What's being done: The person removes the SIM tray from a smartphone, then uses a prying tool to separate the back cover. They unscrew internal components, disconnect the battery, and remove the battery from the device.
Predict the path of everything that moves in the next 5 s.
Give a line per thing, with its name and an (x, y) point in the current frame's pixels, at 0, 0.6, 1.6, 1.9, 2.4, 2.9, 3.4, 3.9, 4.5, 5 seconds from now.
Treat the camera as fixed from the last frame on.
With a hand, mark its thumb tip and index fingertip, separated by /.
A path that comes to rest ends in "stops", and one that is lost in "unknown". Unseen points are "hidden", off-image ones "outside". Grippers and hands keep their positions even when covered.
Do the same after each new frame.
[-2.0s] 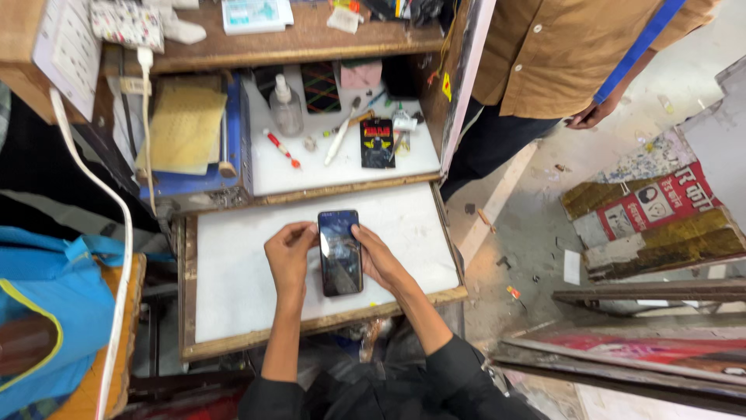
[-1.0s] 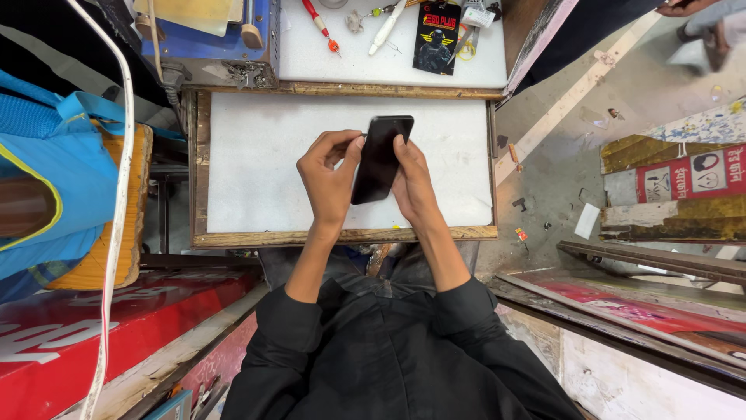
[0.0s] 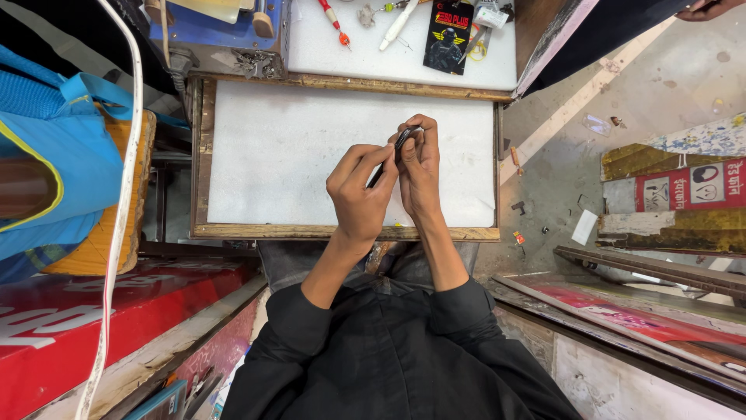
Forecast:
smartphone: (394, 152) (399, 141) (386, 172) (401, 148) (399, 152) (399, 153) (383, 172) (386, 171) (382, 170) (395, 181)
left hand: (392, 155)/(391, 148) (391, 154)/(389, 144) (397, 152)/(400, 142) (392, 156)/(392, 149) (389, 152)/(393, 144) (390, 146)/(392, 142) (389, 148)/(392, 145) (325, 93)/(328, 89) (247, 70)/(240, 66) (389, 156)/(393, 140)
right hand: (406, 140)/(408, 123) (404, 136)/(406, 123) (412, 145)/(408, 130) (407, 142)/(408, 130) (408, 143)/(410, 130) (411, 145)/(413, 131) (411, 144)/(408, 130) (391, 154)/(413, 133) (391, 151)/(406, 128) (397, 156)/(411, 138)

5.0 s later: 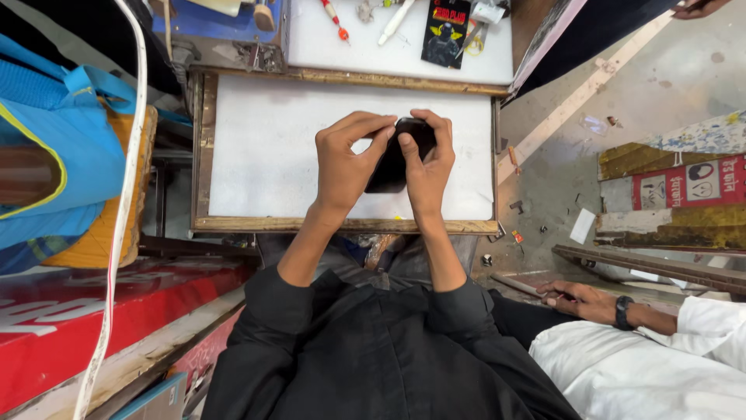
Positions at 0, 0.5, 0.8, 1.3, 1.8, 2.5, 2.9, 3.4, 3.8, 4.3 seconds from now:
smartphone: (396, 157) (406, 161) (406, 163) (409, 160) (403, 151) (407, 134) (404, 145) (403, 147) (400, 149) (397, 150)
SIM tray: hidden hidden (381, 133) (369, 129) (344, 113) stops
left hand: (390, 131)/(394, 115) (381, 127)/(384, 123) (376, 130)/(383, 125) (360, 128)/(370, 125) (332, 109)/(332, 106) (402, 124)/(402, 117) (400, 130)/(402, 121) (401, 131)/(403, 123) (400, 128)/(402, 106) (395, 127)/(397, 119)
right hand: (398, 134)/(411, 117) (397, 126)/(404, 106) (394, 128)/(400, 111) (399, 124)/(403, 111) (411, 110)/(409, 102) (411, 119)/(411, 109) (413, 122)/(412, 114) (413, 123)/(412, 113) (412, 122)/(410, 115) (403, 125)/(397, 120)

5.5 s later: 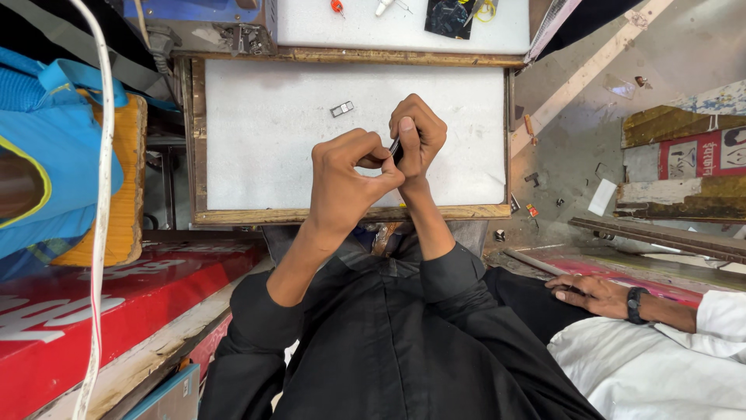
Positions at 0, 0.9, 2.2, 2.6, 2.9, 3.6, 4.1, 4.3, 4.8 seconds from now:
smartphone: (396, 152) (394, 157) (402, 162) (392, 160) (390, 164) (413, 152) (394, 168) (398, 163) (391, 155)
left hand: (390, 163)/(382, 163) (392, 167)/(391, 145) (396, 191)/(395, 171) (395, 186)/(400, 158) (394, 182)/(389, 170) (417, 159)/(422, 149) (414, 140)/(410, 136) (401, 143)/(411, 131) (385, 165)/(401, 135)
right hand: (406, 118)/(398, 137) (405, 125)/(395, 140) (425, 129)/(407, 151) (413, 131)/(399, 149) (412, 134)/(401, 155) (434, 133)/(413, 117) (414, 138)/(398, 120) (428, 135)/(399, 113) (413, 133)/(390, 116)

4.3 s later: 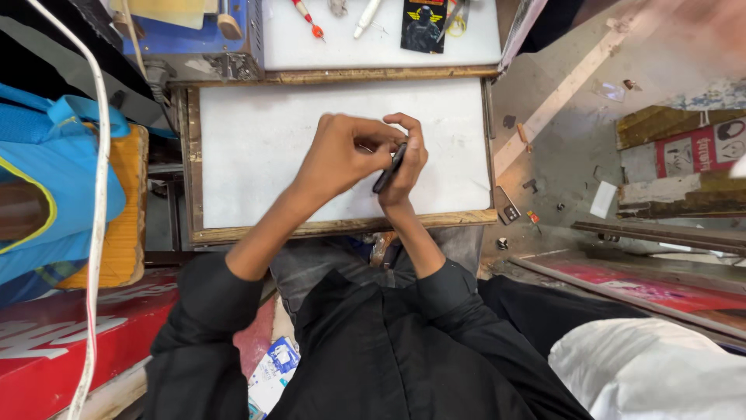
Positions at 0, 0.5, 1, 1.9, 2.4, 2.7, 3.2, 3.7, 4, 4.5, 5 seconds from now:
smartphone: (390, 168) (382, 161) (385, 167) (379, 180) (384, 139) (388, 130) (387, 133) (386, 136) (387, 138) (384, 139) (395, 124)
left hand: (391, 148)/(400, 136) (376, 170)/(391, 140) (385, 162)/(398, 141) (397, 160)/(384, 154) (354, 158)/(359, 144) (374, 180)/(372, 150) (373, 184)/(373, 161) (374, 181)/(374, 163) (375, 180)/(376, 161) (372, 171)/(369, 153) (391, 143)/(388, 131)
right hand: (418, 139)/(390, 120) (403, 138)/(381, 124) (408, 141)/(389, 126) (400, 150)/(394, 134) (422, 107)/(407, 99) (392, 88)/(396, 87) (393, 97)/(395, 98) (393, 98)/(395, 98) (393, 97)/(397, 99) (390, 94)/(394, 104) (422, 92)/(401, 113)

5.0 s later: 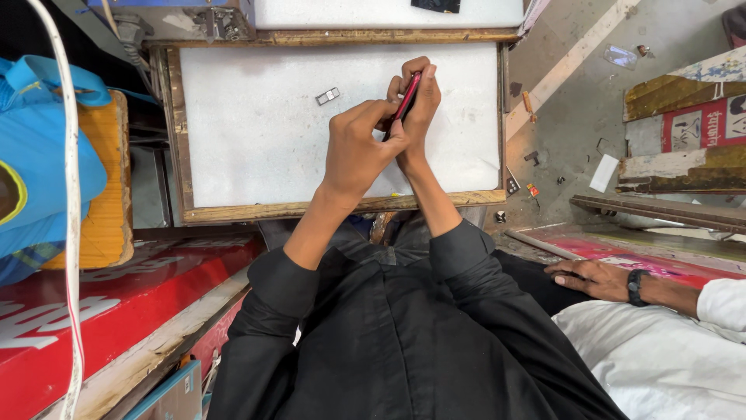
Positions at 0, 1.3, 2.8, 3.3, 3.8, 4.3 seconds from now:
smartphone: (404, 103) (390, 109) (365, 117) (361, 154) stops
red and black phone back cover: hidden hidden (366, 112) (364, 154) stops
left hand: (400, 124)/(398, 110) (388, 135)/(387, 114) (344, 129)/(341, 108) (335, 190)/(336, 144) (342, 194)/(340, 135) (340, 189)/(337, 137)
right hand: (435, 66)/(410, 90) (405, 69)/(395, 103) (377, 126)/(382, 101) (388, 172)/(372, 142) (377, 184)/(366, 129) (371, 184)/(372, 129)

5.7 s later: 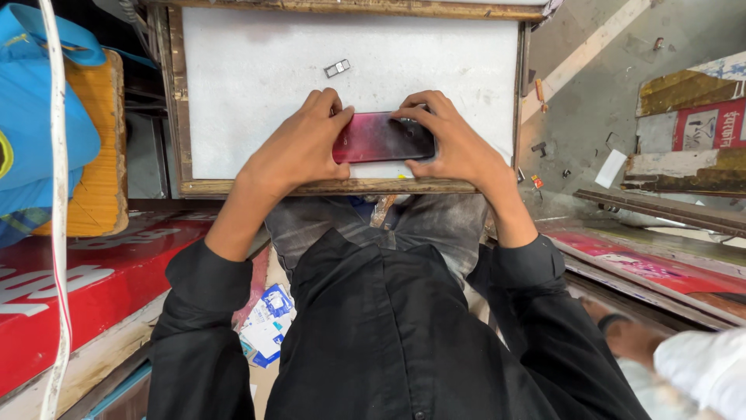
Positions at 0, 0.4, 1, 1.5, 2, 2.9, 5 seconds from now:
red and black phone back cover: (382, 136) (387, 122) (385, 119) (384, 119) (383, 119) (415, 76) (376, 83)
left hand: (346, 172)/(352, 114) (352, 143)/(352, 121) (398, 166)/(396, 159) (400, 164)/(403, 159) (396, 169)/(396, 164) (327, 100)/(327, 85) outside
right hand: (413, 169)/(396, 118) (442, 135)/(418, 118) (438, 133)/(421, 113) (432, 131)/(418, 112) (430, 129)/(416, 113) (463, 70)/(467, 49) (425, 72)/(424, 48)

